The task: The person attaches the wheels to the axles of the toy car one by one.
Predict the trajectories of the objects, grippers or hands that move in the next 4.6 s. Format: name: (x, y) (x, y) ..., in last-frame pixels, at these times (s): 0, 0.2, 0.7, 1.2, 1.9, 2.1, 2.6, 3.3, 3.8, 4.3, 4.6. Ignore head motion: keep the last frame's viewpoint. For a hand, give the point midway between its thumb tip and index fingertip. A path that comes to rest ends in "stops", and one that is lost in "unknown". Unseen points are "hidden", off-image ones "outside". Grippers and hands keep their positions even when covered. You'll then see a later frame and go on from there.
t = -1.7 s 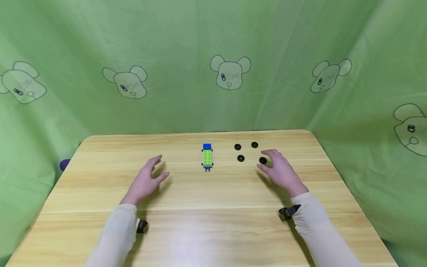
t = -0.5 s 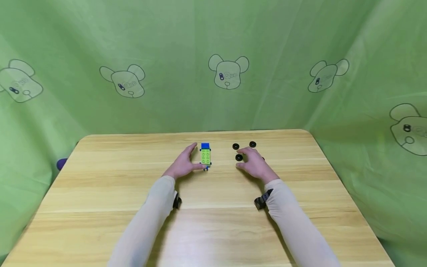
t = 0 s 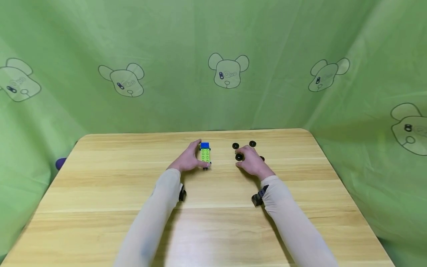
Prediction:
small black toy wheel: (239, 156) (239, 156) (238, 157) (238, 158) (237, 159) (236, 159) (234, 158) (231, 156) (224, 157) (221, 159) (217, 162)
right hand: (246, 157) (247, 157) (247, 157) (246, 157) (245, 158) (245, 159) (243, 158) (239, 156) (234, 157) (230, 159) (226, 161)

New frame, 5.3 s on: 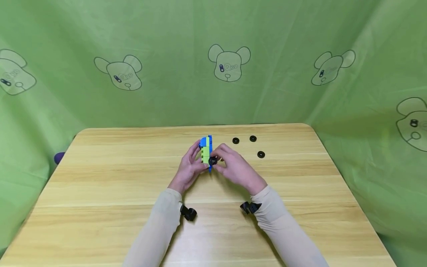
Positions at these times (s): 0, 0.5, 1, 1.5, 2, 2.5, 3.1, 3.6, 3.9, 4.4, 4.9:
small black toy wheel: (213, 160) (212, 162) (211, 163) (210, 163) (211, 163) (211, 164) (210, 167) (210, 170) stops
right hand: (223, 161) (222, 162) (223, 159) (223, 160) (223, 161) (223, 162) (223, 165) (223, 166) (235, 156) (264, 151) (270, 151)

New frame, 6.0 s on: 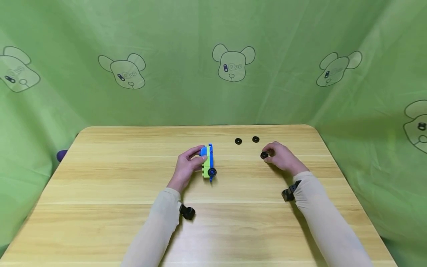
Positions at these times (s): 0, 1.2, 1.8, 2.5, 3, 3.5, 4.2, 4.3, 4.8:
small black toy wheel: (265, 155) (261, 153) (254, 152) (246, 153) (238, 152) (230, 153) (222, 153) (221, 153) (217, 155)
right hand: (273, 155) (271, 153) (264, 152) (255, 153) (247, 152) (240, 153) (231, 154) (230, 154) (227, 155)

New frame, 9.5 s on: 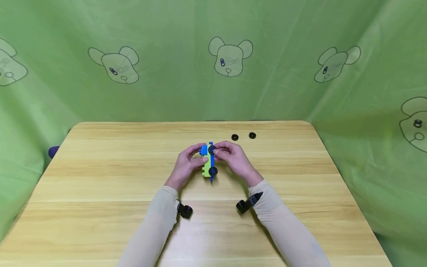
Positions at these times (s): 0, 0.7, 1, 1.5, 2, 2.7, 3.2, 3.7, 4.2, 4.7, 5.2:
green and blue toy car: (209, 161) (205, 156) (203, 152) (204, 149) (204, 150) (202, 149) (204, 149) (206, 150) (206, 152) (207, 154) (208, 159)
small black toy wheel: (213, 171) (211, 164) (209, 159) (213, 155) (215, 153) (214, 148) (216, 145) (216, 144) hidden hidden hidden
small black toy wheel: (212, 149) (207, 144) (203, 140) (203, 137) (203, 136) (197, 138) (197, 140) hidden hidden hidden hidden
left hand: (217, 151) (211, 146) (209, 144) (209, 143) (207, 144) (205, 144) (208, 146) (209, 149) (211, 154) (212, 156) (216, 156)
right hand: (224, 149) (223, 154) (222, 159) (219, 156) (221, 155) (225, 151) (227, 148) stops

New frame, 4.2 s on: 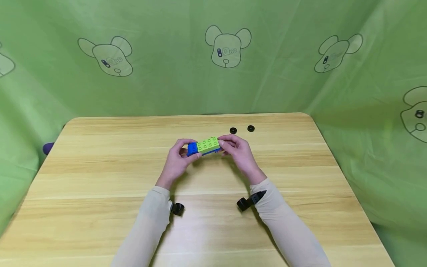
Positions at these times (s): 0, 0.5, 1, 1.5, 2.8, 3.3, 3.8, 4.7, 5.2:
right hand: (229, 141) (230, 141) (228, 142) (225, 140) (243, 131) (243, 130) (242, 131) (243, 132) (238, 137)

